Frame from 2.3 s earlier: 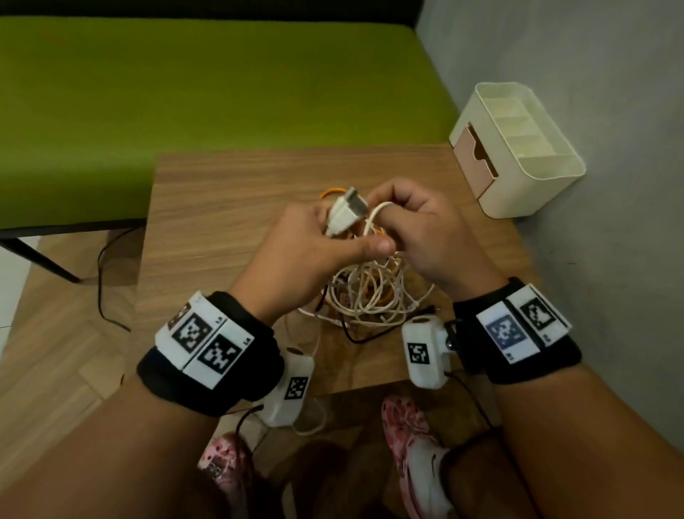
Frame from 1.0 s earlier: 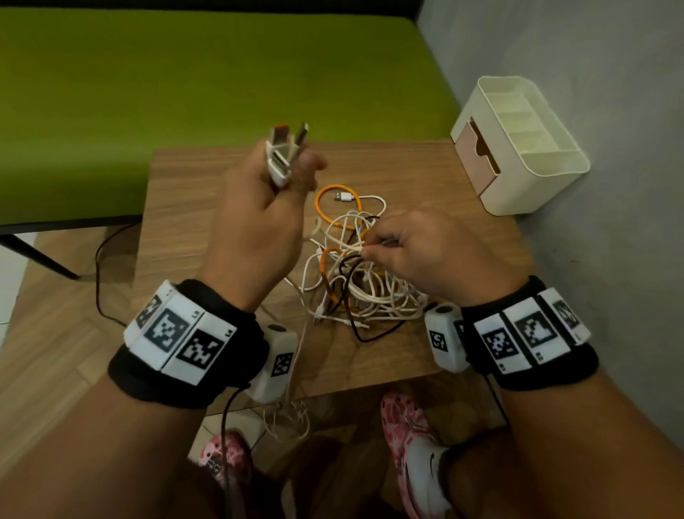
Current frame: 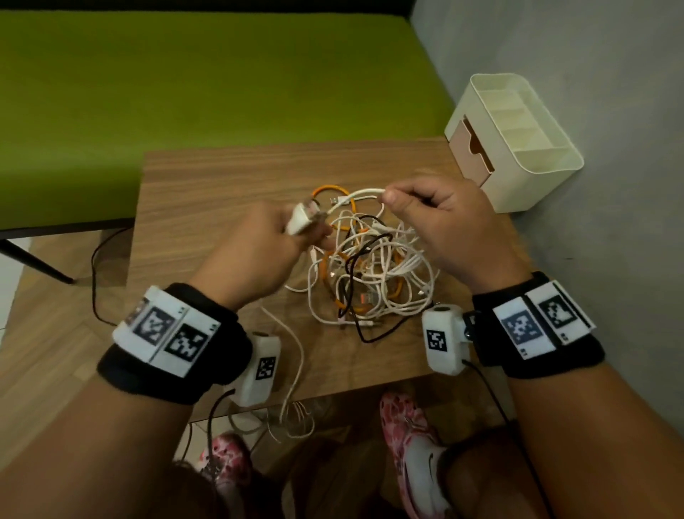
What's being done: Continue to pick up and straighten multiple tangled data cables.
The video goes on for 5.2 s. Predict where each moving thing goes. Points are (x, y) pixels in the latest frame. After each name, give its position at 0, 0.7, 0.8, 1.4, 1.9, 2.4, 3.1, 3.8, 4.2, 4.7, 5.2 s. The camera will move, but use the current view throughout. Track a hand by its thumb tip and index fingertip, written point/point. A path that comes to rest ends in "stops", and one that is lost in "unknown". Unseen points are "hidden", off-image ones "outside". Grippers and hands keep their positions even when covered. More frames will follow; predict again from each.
bunch of white USB cables: (302, 218) (274, 196) (299, 221) (242, 162) (187, 141) (212, 159) (316, 209) (287, 204) (320, 207) (291, 207) (268, 172)
tangle of white, orange and black cables: (369, 265) (366, 265) (367, 267) (368, 262) (371, 264) (363, 271) (354, 279) (368, 259) (356, 273) (356, 256) (344, 260)
left hand: (324, 223)/(329, 237) (293, 200)/(305, 219) (313, 223)/(321, 241) (273, 161)/(283, 186) (226, 137)/(236, 159) (248, 159)/(260, 177) (333, 214)/(324, 238) (311, 202)/(312, 226) (341, 211)/(339, 237) (314, 208)/(317, 232) (301, 170)/(312, 206)
right hand: (389, 191)/(379, 196) (388, 199)/(383, 214) (377, 206)/(377, 221) (370, 214)/(383, 229) (397, 249)/(385, 223) (362, 234)/(357, 239) (344, 217)/(342, 216) (394, 189)/(383, 200) (360, 212)/(359, 220) (377, 204)/(364, 203) (360, 239)/(365, 230)

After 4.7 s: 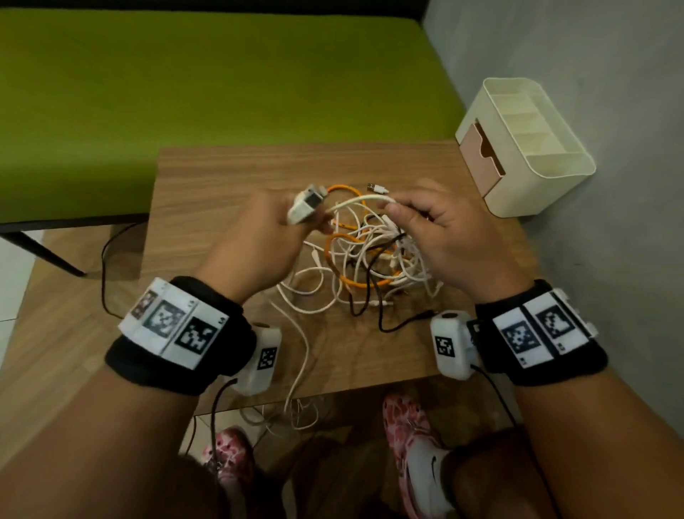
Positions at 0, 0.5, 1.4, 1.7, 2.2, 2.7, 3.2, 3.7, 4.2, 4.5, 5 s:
bunch of white USB cables: (305, 205) (284, 170) (245, 150) (252, 178) (293, 175) (290, 189) (213, 178) (386, 311) (362, 265) (338, 232) (317, 223)
tangle of white, orange and black cables: (369, 255) (356, 259) (351, 259) (378, 249) (364, 263) (421, 274) stops
left hand: (327, 207)/(329, 231) (318, 169)/(328, 205) (286, 146)/(296, 179) (270, 165)/(292, 172) (324, 167)/(331, 202) (320, 186)/(323, 219) (255, 161)/(266, 195) (440, 314)/(407, 366) (400, 252)/(397, 315) (365, 204)/(369, 269) (339, 194)/(352, 260)
right hand: (390, 204)/(377, 203) (372, 238)/(376, 230) (361, 222)/(362, 236) (390, 196)/(378, 198) (366, 233)/(369, 218) (345, 212)/(342, 178) (385, 272)/(393, 288) (403, 493)/(411, 498) (414, 395)/(413, 334) (384, 446)/(386, 459) (357, 351)/(353, 359)

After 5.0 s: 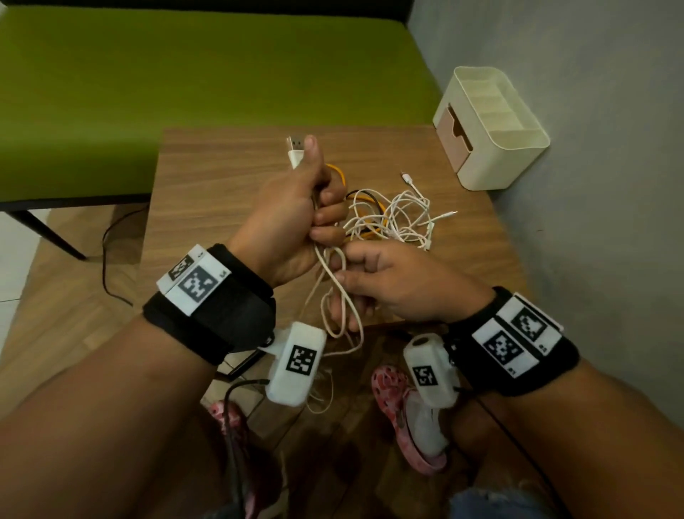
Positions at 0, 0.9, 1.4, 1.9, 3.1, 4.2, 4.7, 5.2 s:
bunch of white USB cables: (297, 158) (299, 173) (297, 176) (243, 138) (290, 173) (333, 219) (283, 158) (237, 142)
tangle of white, orange and black cables: (390, 217) (389, 205) (389, 199) (382, 194) (386, 188) (378, 171) stops
left hand: (314, 136)/(324, 184) (317, 154)/(315, 198) (317, 157)/(315, 202) (266, 118)/(259, 160) (326, 173)/(322, 178) (359, 236)/(331, 246) (312, 156)/(323, 177) (272, 126)/(280, 162)
right hand: (333, 275)/(330, 282) (364, 267)/(352, 243) (336, 264)/(327, 222) (369, 223)/(376, 235) (350, 239)/(354, 249) (354, 222)/(353, 230) (358, 218)/(354, 200) (367, 219)/(364, 205)

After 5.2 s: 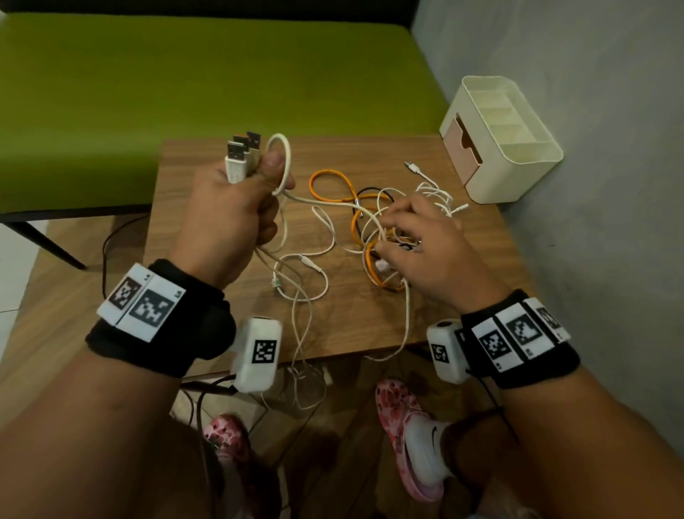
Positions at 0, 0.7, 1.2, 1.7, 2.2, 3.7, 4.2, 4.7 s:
bunch of white USB cables: (240, 165) (308, 213) (322, 219) (250, 176) (279, 188) (252, 180) (328, 219) (320, 204)
tangle of white, orange and black cables: (385, 216) (385, 216) (385, 216) (385, 216) (385, 216) (385, 216) (382, 240) (397, 205)
left hand: (277, 150)/(285, 187) (339, 215)/(343, 227) (351, 236)/(339, 251) (282, 184)/(283, 190) (310, 193)/(309, 209) (286, 181)/(292, 196) (348, 244)/(357, 231) (326, 201)/(342, 211)
right hand: (376, 241)/(372, 225) (347, 223)/(336, 215) (342, 253)/(345, 260) (372, 246)/(361, 248) (398, 204)/(392, 185) (329, 295)/(333, 317) (385, 214)/(388, 215) (353, 277)/(328, 227)

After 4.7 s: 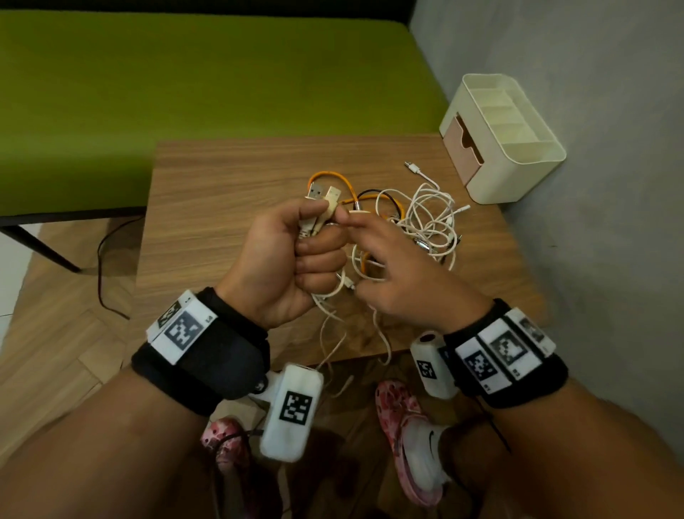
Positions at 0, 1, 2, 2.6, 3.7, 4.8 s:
bunch of white USB cables: (320, 211) (292, 211) (340, 252) (325, 178) (323, 169) (320, 167)
tangle of white, orange and black cables: (411, 219) (411, 219) (411, 219) (375, 249) stops
left hand: (326, 207)/(342, 218) (307, 206)/(318, 223) (347, 240)/(346, 276) (322, 173)/(329, 207) (323, 169)/(333, 196) (337, 173)/(338, 189)
right hand: (354, 284)/(328, 232) (351, 225)/(343, 212) (346, 248)/(345, 234) (363, 214)/(366, 207) (416, 171)/(416, 175) (343, 211)/(338, 202)

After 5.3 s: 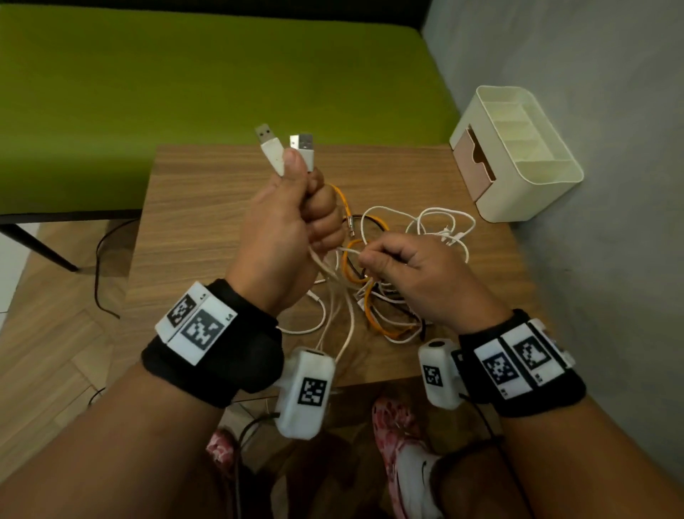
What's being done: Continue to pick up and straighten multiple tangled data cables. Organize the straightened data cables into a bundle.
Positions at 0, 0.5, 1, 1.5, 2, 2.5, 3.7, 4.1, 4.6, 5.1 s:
bunch of white USB cables: (289, 157) (348, 194) (314, 168) (331, 179) (300, 163) (348, 198) (322, 194) (213, 202) (248, 265) (275, 263)
tangle of white, orange and black cables: (387, 284) (388, 285) (393, 282) (393, 285) (391, 282) (390, 285) (399, 326) (378, 374) stops
left hand: (291, 148)/(306, 191) (378, 208)/(363, 229) (340, 178)/(338, 202) (357, 189)/(358, 185) (329, 171)/(318, 199) (362, 198)/(360, 211) (347, 202)/(363, 227) (255, 196)/(276, 232) (231, 242)/(263, 310) (270, 250)/(282, 299)
right hand: (361, 252)/(360, 265) (379, 217)/(383, 220) (400, 215)/(398, 232) (386, 235)/(387, 238) (404, 220)/(411, 236) (393, 214)/(382, 224) (383, 293)/(395, 312) outside (258, 437)/(257, 416) (327, 279)/(327, 233)

